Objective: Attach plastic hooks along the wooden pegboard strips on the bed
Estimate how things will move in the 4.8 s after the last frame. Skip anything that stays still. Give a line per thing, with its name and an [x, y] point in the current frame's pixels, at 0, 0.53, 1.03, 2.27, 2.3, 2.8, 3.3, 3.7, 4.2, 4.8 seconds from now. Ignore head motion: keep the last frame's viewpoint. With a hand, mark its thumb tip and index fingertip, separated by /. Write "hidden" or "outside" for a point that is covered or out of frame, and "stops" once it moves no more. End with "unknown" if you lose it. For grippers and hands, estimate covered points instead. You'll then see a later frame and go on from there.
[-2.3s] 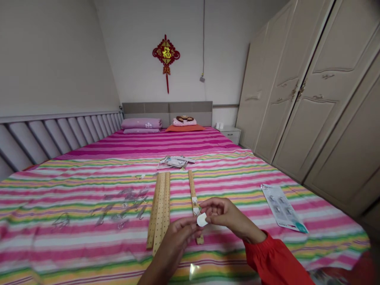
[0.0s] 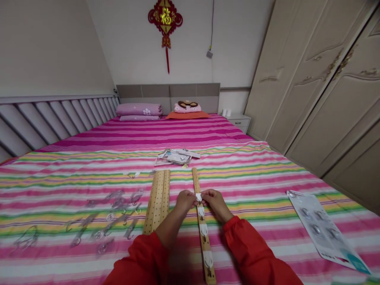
white plastic adhesive hook: [199, 197] [198, 198] [198, 200] [199, 205] stops
white plastic adhesive hook: [137, 174] [137, 174] [137, 174] hidden hidden hidden hidden [133, 203] [160, 257] [180, 279]
wooden strip with white hooks: [202, 219] [202, 219] [202, 219] [202, 219] [202, 219] [202, 219] [202, 219] [202, 219] [201, 216] [203, 230]
left hand: [197, 199]/[195, 197] [198, 199]/[196, 199] [198, 200]/[195, 201] [136, 176]/[136, 178] stops
right hand: [200, 195]/[201, 196] [200, 195]/[201, 196] [200, 196]/[202, 196] [203, 192]/[203, 199] [203, 192]/[203, 199] [203, 192]/[204, 199] [203, 193]/[204, 198] [209, 198]/[210, 203] [200, 270]/[219, 240] outside/[225, 270]

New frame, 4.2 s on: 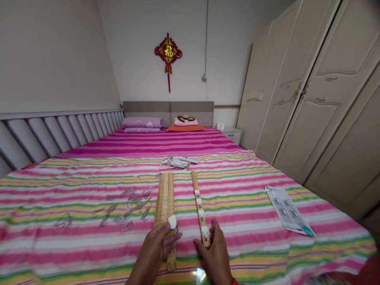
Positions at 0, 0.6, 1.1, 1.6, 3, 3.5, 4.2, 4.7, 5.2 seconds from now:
white plastic adhesive hook: [173, 222] [188, 231] [198, 234] [208, 245] [199, 191] [197, 192] stops
wooden strip with white hooks: [200, 208] [201, 220] [200, 213] stops
left hand: [171, 223]/[169, 225] [188, 229]/[184, 230] [197, 232]/[196, 234] [206, 245]/[211, 247] [199, 191]/[196, 191] [196, 187]/[195, 188] [196, 192]/[194, 192] [197, 192]/[195, 194] unknown
right hand: [200, 238]/[213, 219] [205, 258]/[217, 237] [210, 232]/[204, 225] [210, 238]/[208, 240] [200, 188]/[203, 189] [198, 189]/[200, 191] [198, 189]/[200, 192] [198, 189]/[201, 192] [200, 187]/[202, 193]

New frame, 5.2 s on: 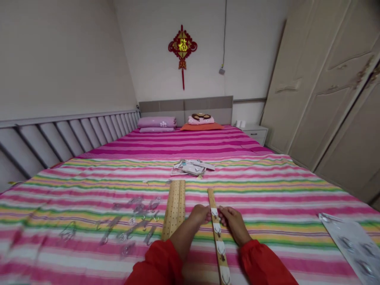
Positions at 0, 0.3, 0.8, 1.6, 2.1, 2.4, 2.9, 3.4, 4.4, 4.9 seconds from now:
white plastic adhesive hook: [145, 181] [145, 181] [146, 181] [161, 203] [203, 280] outside [224, 277] [223, 241] [213, 198] [213, 199]
right hand: [219, 206]/[221, 214] [221, 207]/[221, 215] [220, 206]/[221, 214] [220, 206]/[221, 215] [198, 282]/[196, 269] outside [229, 275]/[230, 264] [226, 244]/[227, 241] [215, 198]/[217, 202] [215, 198]/[217, 203]

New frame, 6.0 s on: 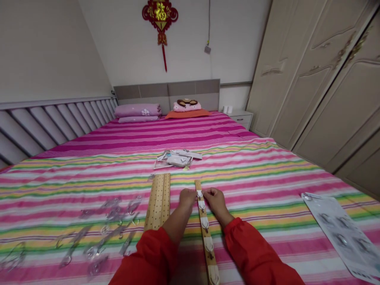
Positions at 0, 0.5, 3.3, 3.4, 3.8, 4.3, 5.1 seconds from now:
clear adhesive hook: hidden hidden [142, 175] [148, 183] [171, 218] [192, 270] outside
left hand: [197, 187]/[197, 188] [195, 188]/[194, 193] [144, 170]/[145, 170] [148, 175]/[149, 175] [176, 204]/[176, 194] [189, 258]/[186, 226] unknown

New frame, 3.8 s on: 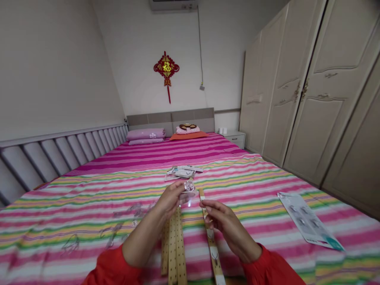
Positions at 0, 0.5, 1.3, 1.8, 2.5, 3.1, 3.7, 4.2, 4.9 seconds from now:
clear adhesive hook: [189, 193] [201, 202] [202, 215] [198, 231] [191, 236] [196, 230] [170, 228] [169, 217] [188, 200]
left hand: [191, 185]/[190, 183] [200, 195]/[197, 192] [196, 211]/[195, 211] [192, 225]/[191, 223] [195, 237]/[189, 218] [197, 234]/[190, 215] [172, 224]/[171, 215] [171, 210]/[167, 206] [184, 205]/[183, 186]
right hand: [207, 206]/[204, 203] [202, 215]/[204, 217] [214, 236]/[208, 226] [211, 248]/[202, 245] [208, 233]/[207, 244] [213, 214]/[214, 220] [202, 180]/[204, 179] [188, 164]/[188, 163] [194, 196]/[196, 205]

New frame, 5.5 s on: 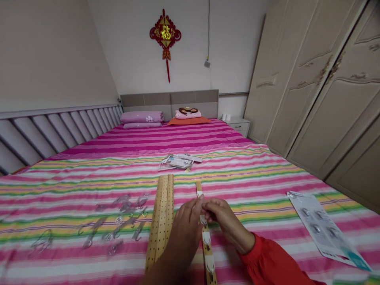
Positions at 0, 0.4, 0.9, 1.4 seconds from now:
clear adhesive hook: [195, 194] [203, 189] [201, 183] [200, 186]
left hand: [196, 221]/[201, 197] [197, 187]/[196, 186] [200, 179]/[197, 180] [197, 184]/[195, 183]
right hand: [203, 202]/[204, 209] [206, 185]/[208, 186] [203, 180]/[205, 180] [199, 179]/[198, 180]

